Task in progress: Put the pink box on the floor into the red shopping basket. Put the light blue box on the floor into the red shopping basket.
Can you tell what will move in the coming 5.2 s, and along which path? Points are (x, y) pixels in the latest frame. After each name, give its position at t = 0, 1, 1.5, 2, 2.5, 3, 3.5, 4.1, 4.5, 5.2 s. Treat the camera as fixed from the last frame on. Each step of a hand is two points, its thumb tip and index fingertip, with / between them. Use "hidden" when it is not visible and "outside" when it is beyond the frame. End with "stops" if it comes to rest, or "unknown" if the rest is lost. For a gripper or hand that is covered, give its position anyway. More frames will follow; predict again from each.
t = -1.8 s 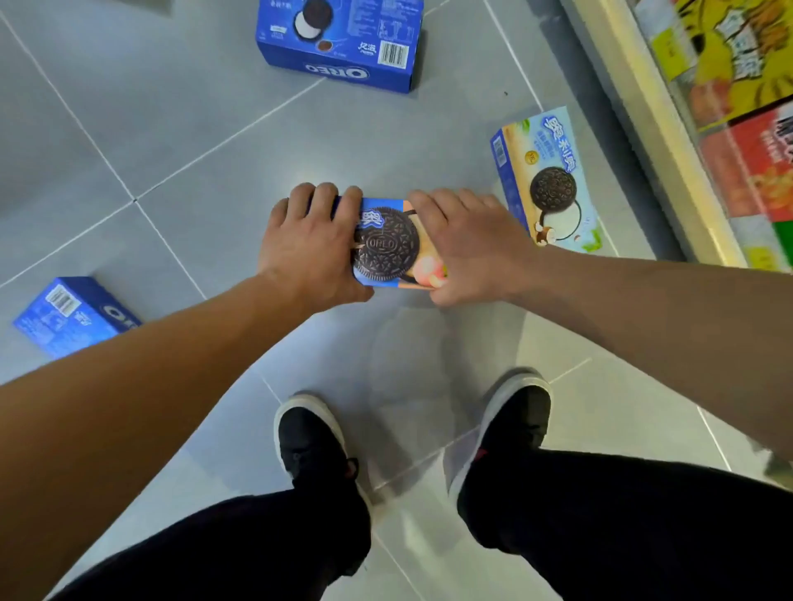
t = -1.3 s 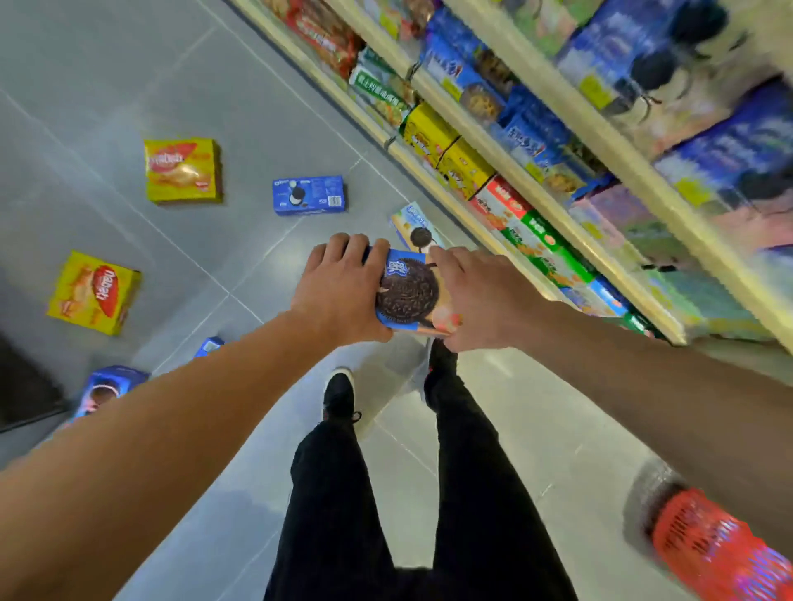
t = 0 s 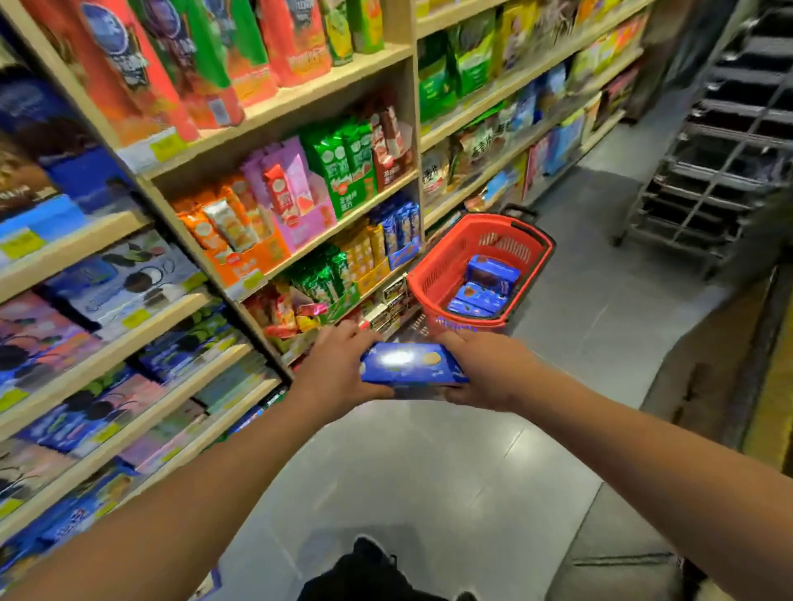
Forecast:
pink and blue Oreo box: (413, 367) (465, 224) (491, 225) (486, 268) (485, 276) (489, 273) (489, 273) (489, 273) hidden hidden
left hand: (398, 392)/(385, 346) (450, 230)/(455, 207) (475, 230)/(477, 216) (471, 272)/(474, 261) (475, 280)/(476, 267) (474, 245)/(470, 239) (472, 225)/(455, 218) (408, 299)/(368, 297) (304, 449)/(253, 461) outside
right hand: (437, 390)/(435, 340) (476, 235)/(488, 220) (503, 232)/(509, 224) (497, 275)/(502, 267) (499, 286)/(504, 276) (488, 251)/(498, 244) (495, 237)/(492, 219) (435, 294)/(400, 272) (345, 413)/(298, 390) (165, 551)/(131, 530)

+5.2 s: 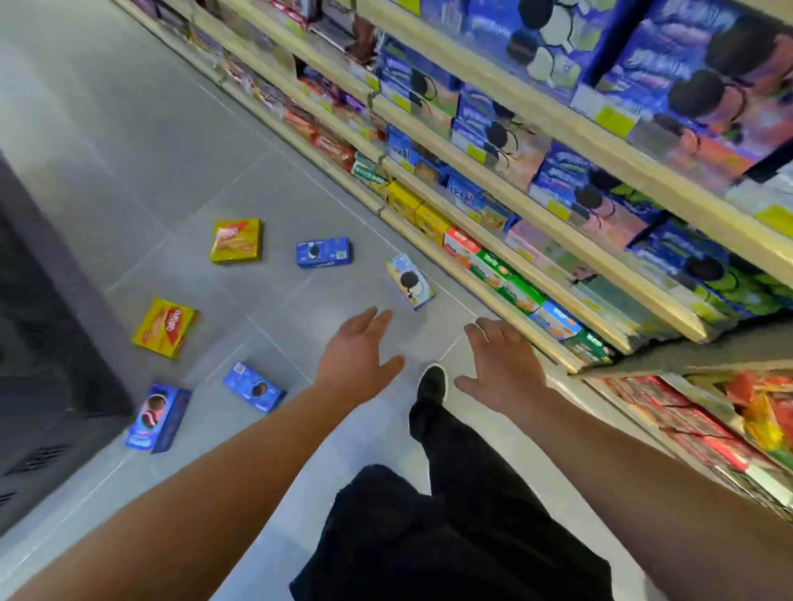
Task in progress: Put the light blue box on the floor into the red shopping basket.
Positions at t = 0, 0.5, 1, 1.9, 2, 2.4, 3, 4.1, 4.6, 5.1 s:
light blue Oreo box: (409, 281) (409, 281) (409, 281) (406, 279) (401, 275) (399, 239) (455, 163) outside outside outside
left hand: (402, 356)/(386, 306) (371, 258)/(365, 226) (377, 271)/(384, 244) (390, 286)/(408, 261) (386, 283)/(401, 256) (374, 254)/(401, 213) (411, 183)/(488, 95) outside outside outside
right hand: (454, 373)/(469, 321) (407, 288)/(423, 259) (395, 287)/(413, 268) (401, 296)/(420, 273) (398, 294)/(416, 267) (397, 271)/(423, 228) (434, 218)/(520, 143) outside outside outside

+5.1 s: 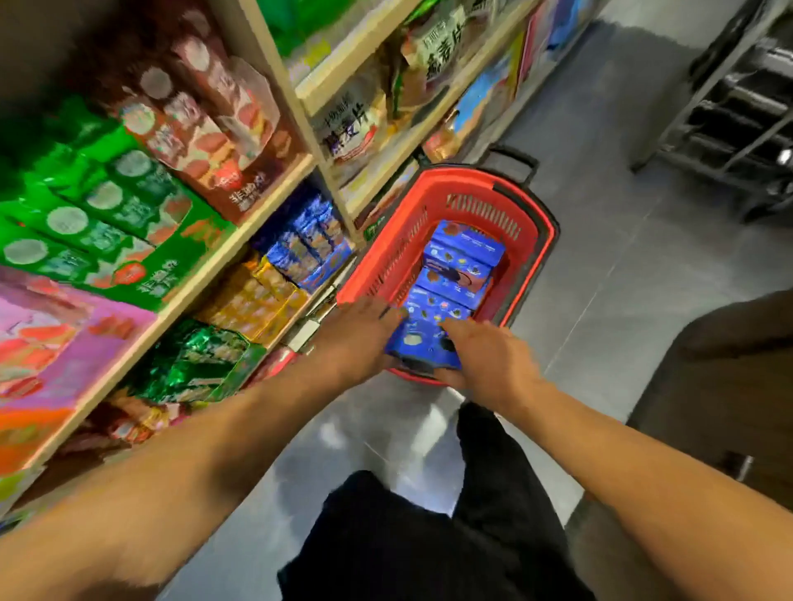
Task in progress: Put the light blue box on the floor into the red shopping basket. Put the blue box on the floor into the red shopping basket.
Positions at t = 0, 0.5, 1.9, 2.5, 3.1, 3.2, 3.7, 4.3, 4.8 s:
light blue Oreo box: (424, 343) (442, 299) (455, 282) (447, 282) stops
left hand: (403, 365)/(400, 316) (423, 283)/(430, 261) (441, 275)/(444, 254) (480, 355)/(513, 334) outside outside outside outside outside
right hand: (434, 372)/(447, 339) (463, 288)/(464, 262) (466, 290)/(474, 265) (496, 403)/(554, 392) outside outside outside outside outside

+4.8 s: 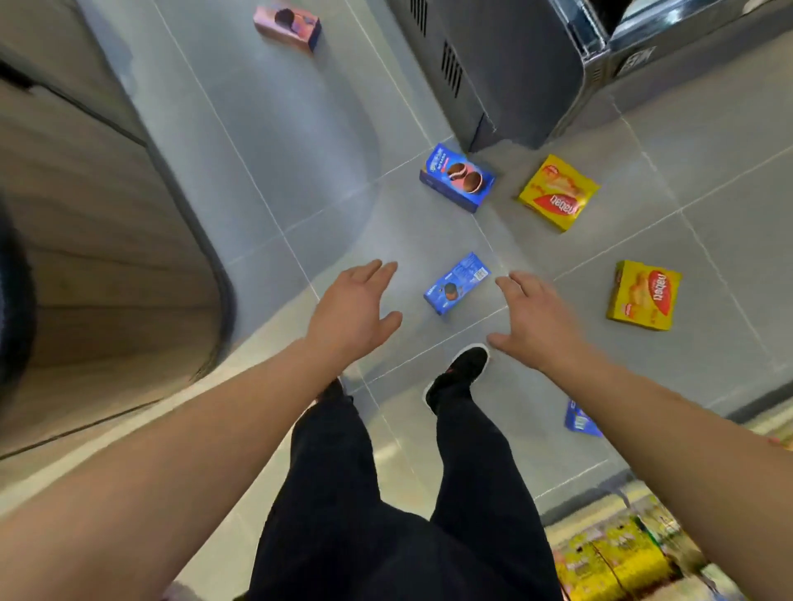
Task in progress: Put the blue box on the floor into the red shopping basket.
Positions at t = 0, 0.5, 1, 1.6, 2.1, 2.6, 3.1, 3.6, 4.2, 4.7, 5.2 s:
slim blue Oreo box: (457, 284) (457, 284) (456, 284) (459, 285) (427, 244) (422, 305) (309, 600) outside outside outside outside
left hand: (398, 311)/(391, 257) (435, 300)/(419, 265) (450, 312)/(432, 278) (446, 309)/(432, 275) (406, 287)/(380, 224) (435, 376)/(359, 306) outside/(258, 594) outside outside outside outside
right hand: (488, 335)/(500, 275) (480, 301)/(476, 265) (469, 297)/(452, 266) (476, 292)/(459, 263) (456, 269)/(430, 200) (496, 329)/(430, 267) (337, 568)/(282, 567) outside outside outside outside

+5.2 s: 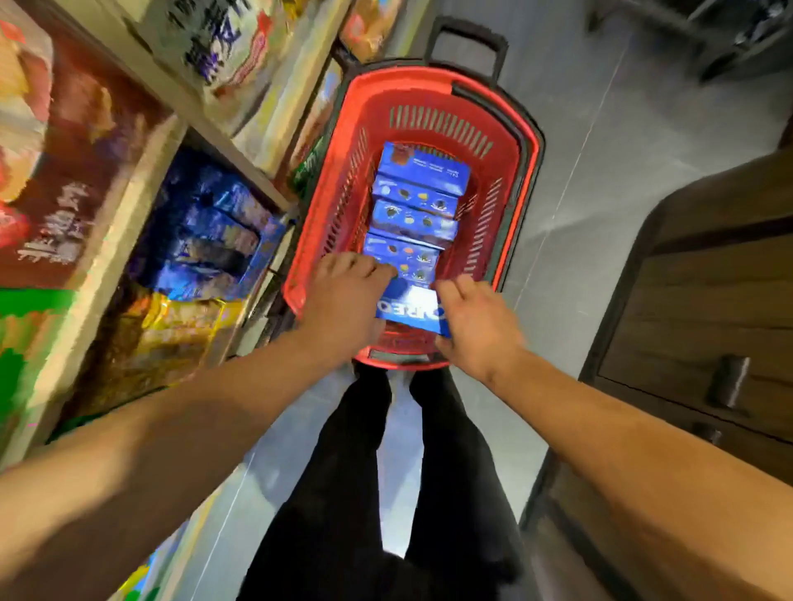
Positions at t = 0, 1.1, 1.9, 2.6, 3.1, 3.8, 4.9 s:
slim blue Oreo box: (411, 305) (407, 249) (399, 264) stops
left hand: (376, 325)/(386, 278) (394, 249)/(391, 218) (469, 401)/(469, 366) outside outside outside outside
right hand: (440, 340)/(443, 295) (431, 258)/(427, 229) (498, 463)/(556, 422) outside outside outside outside

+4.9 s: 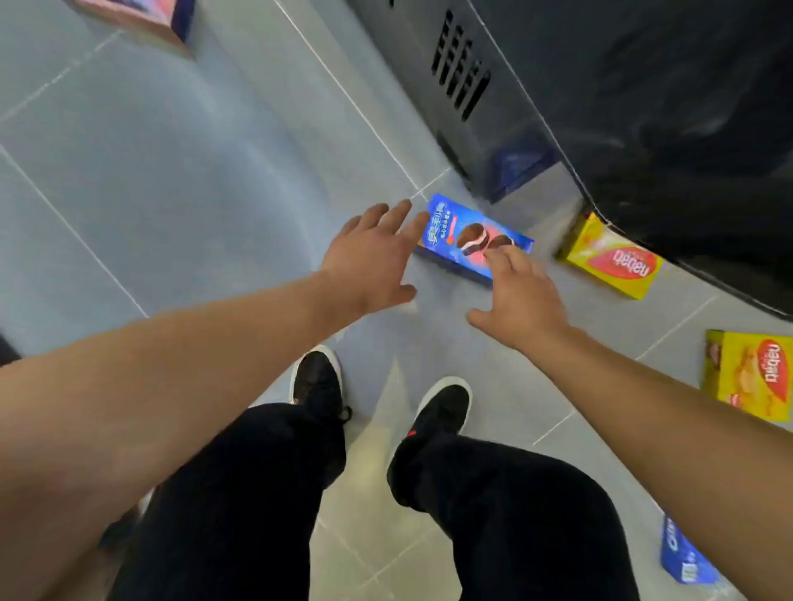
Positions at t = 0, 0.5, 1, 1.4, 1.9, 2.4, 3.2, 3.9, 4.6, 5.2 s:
thick blue Oreo cake box: (473, 240) (468, 236) (452, 236) (366, 272) hidden hidden hidden hidden hidden hidden
left hand: (413, 285)/(423, 204) (433, 262)/(457, 207) (420, 255)/(438, 197) (326, 320)/(326, 217) unknown
right hand: (469, 314)/(488, 250) (467, 278)/(493, 217) (459, 273)/(476, 215) (397, 334)/(396, 228) unknown

